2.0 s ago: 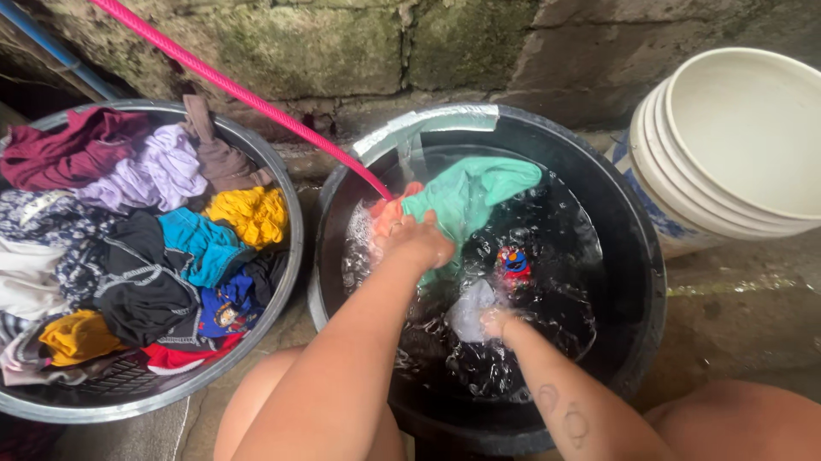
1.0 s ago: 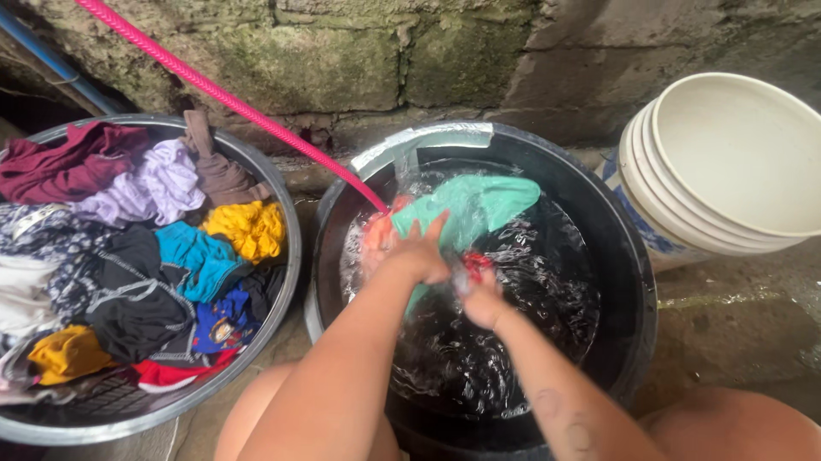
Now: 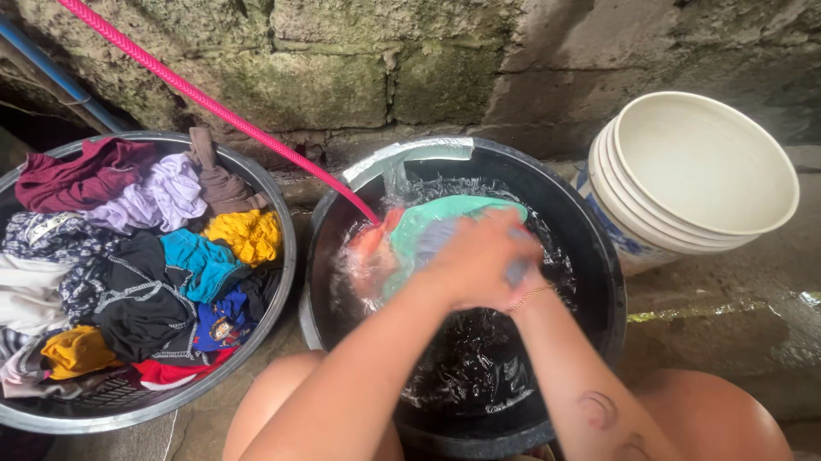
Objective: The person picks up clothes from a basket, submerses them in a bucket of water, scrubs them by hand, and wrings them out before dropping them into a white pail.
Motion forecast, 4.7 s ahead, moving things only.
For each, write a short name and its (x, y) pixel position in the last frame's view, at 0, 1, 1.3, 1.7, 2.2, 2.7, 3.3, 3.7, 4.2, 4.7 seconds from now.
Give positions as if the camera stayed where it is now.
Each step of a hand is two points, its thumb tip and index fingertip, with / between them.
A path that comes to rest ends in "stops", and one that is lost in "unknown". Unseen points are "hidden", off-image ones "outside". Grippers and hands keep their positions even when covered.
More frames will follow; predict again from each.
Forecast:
grey and red printed garment: (455, 243) (441, 219) (436, 340) (630, 179) hidden hidden hidden hidden hidden hidden
left hand: (504, 278)/(534, 247) (421, 163)/(462, 184) (493, 260)/(483, 275) (466, 194)/(470, 209) (100, 377)/(121, 362) outside (418, 242)/(394, 235) (414, 249)/(400, 217) (414, 241)/(400, 245) (434, 178)/(461, 178)
right hand: (496, 237)/(474, 233) (422, 217)/(442, 207) (424, 335)/(432, 323) (697, 151)/(640, 151) (620, 221)/(592, 220) (568, 244)/(553, 245) (485, 244)/(485, 233) (448, 209)/(458, 193) (449, 232)/(453, 233) (415, 211)/(451, 179)

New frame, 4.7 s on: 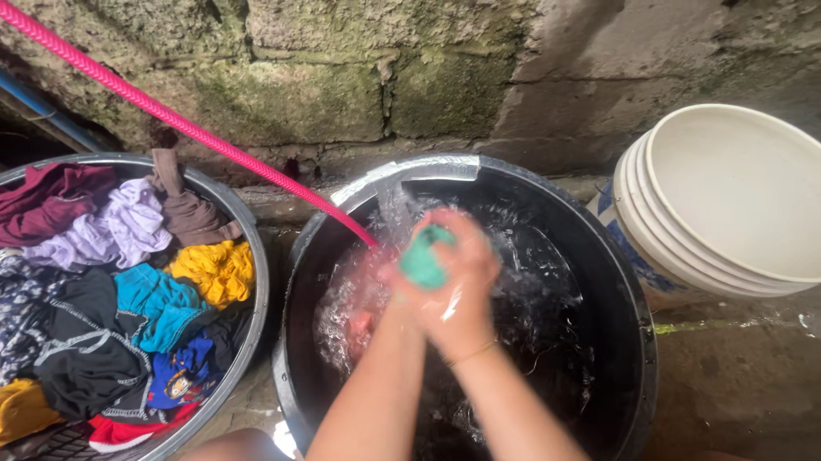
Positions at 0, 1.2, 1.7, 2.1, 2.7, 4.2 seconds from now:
mint green garment: (426, 256) (438, 291) (448, 255) (478, 292) (475, 293) (488, 281)
left hand: (423, 209)/(456, 209) (400, 269)/(418, 270) (417, 239)/(449, 216) (461, 262)/(457, 274) (440, 277)/(417, 258) (466, 276)/(493, 221)
right hand: (386, 268)/(433, 225) (444, 274)/(443, 260) (389, 287)/(420, 293) (478, 230)/(483, 238) (485, 278)/(492, 252) (512, 276)/(481, 279)

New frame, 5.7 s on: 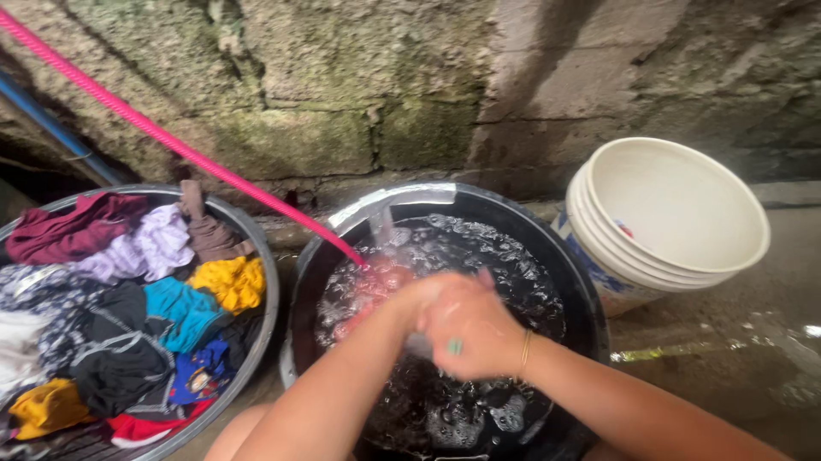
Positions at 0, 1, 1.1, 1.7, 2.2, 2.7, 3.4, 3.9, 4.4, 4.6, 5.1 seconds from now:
coral orange garment: (375, 292) (383, 296) (381, 300) (372, 228) (417, 262) (427, 287) (437, 253) (450, 279) (440, 289) (437, 293) (582, 243)
left hand: (488, 293)/(492, 308) (358, 263)/(385, 269) (357, 266)/(384, 270) (351, 232)/(390, 237) (399, 241)/(424, 240) (393, 340)/(399, 309) (444, 278)/(433, 245) (541, 339)/(548, 314) (446, 211)/(479, 231) (493, 225)/(498, 266) (569, 173)/(587, 235)
right hand: (436, 360)/(438, 356) (389, 308)/(371, 275) (375, 333)/(373, 314) (379, 189)/(373, 184) (390, 248)/(398, 252) (450, 299)/(458, 273) (452, 226)/(447, 220) (480, 243)/(444, 264) (420, 294)/(423, 283) (416, 355)/(418, 351) (645, 214)/(642, 205)

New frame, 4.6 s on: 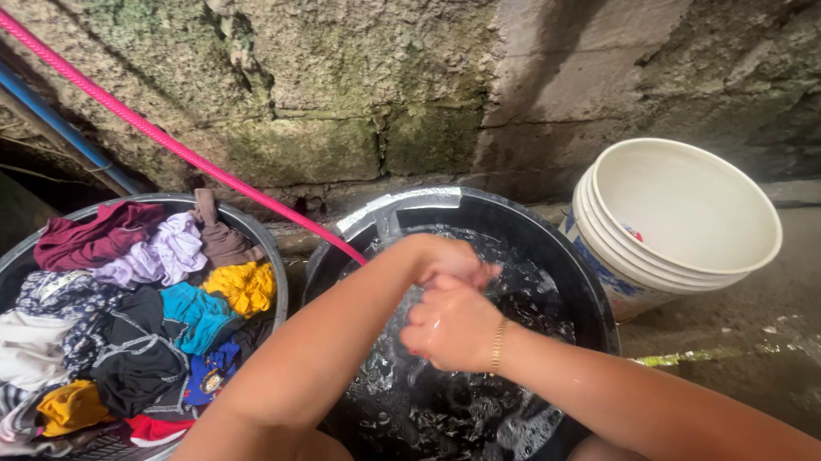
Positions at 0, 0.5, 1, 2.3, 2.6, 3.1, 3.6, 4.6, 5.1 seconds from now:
coral orange garment: (443, 292) (584, 244) (640, 229) stops
larger black garment: hidden hidden (497, 327) (406, 256) (427, 246) (460, 294) (414, 295) (485, 240) (438, 205)
left hand: (497, 225)/(502, 266) (571, 175)/(590, 236) (526, 280)/(497, 270) (386, 244)/(423, 233) (386, 258)/(423, 242) (398, 265)/(417, 280) (432, 353)/(411, 313) (490, 233)/(476, 165) (356, 190)/(423, 177)
right hand: (420, 350)/(422, 345) (645, 214)/(644, 205) (569, 248)/(562, 237) (410, 271)/(415, 242) (378, 281)/(409, 272) (517, 231)/(520, 235) (451, 336)/(444, 306) (433, 300)/(439, 276) (468, 239)/(460, 211)

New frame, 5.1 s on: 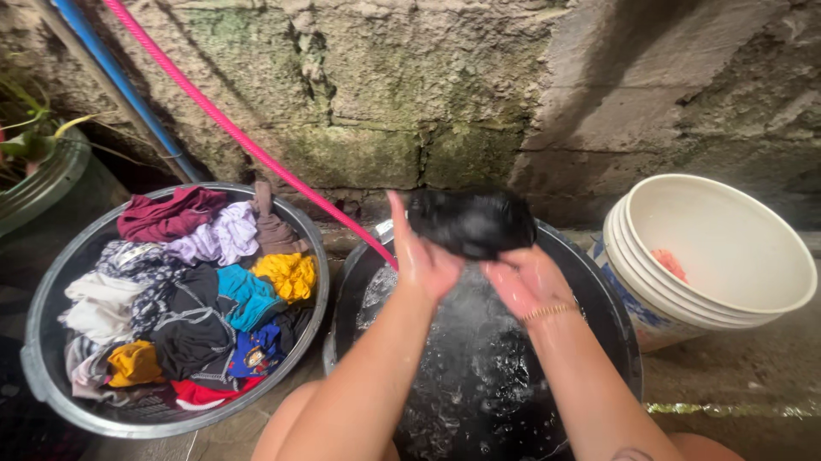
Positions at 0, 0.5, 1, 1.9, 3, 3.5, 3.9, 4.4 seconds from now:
larger black garment: (471, 223) (509, 267) (447, 327) (667, 258) hidden hidden hidden hidden
smaller black garment: hidden hidden hidden (520, 415) (446, 333) (452, 292) (456, 330) (454, 293)
left hand: (398, 202)/(459, 196) (522, 247)/(518, 233) (528, 268)/(528, 278) (530, 324)/(532, 313) (423, 310)/(426, 319) (454, 266)/(467, 275) (434, 306)/(436, 324) (427, 279)/(451, 284)
right hand: (496, 258)/(490, 232) (551, 229)/(520, 224) (450, 340)/(454, 323) (642, 287)/(623, 276) (461, 327)/(456, 309) (418, 293)/(431, 299) (484, 324)/(498, 322) (466, 289)/(469, 281)

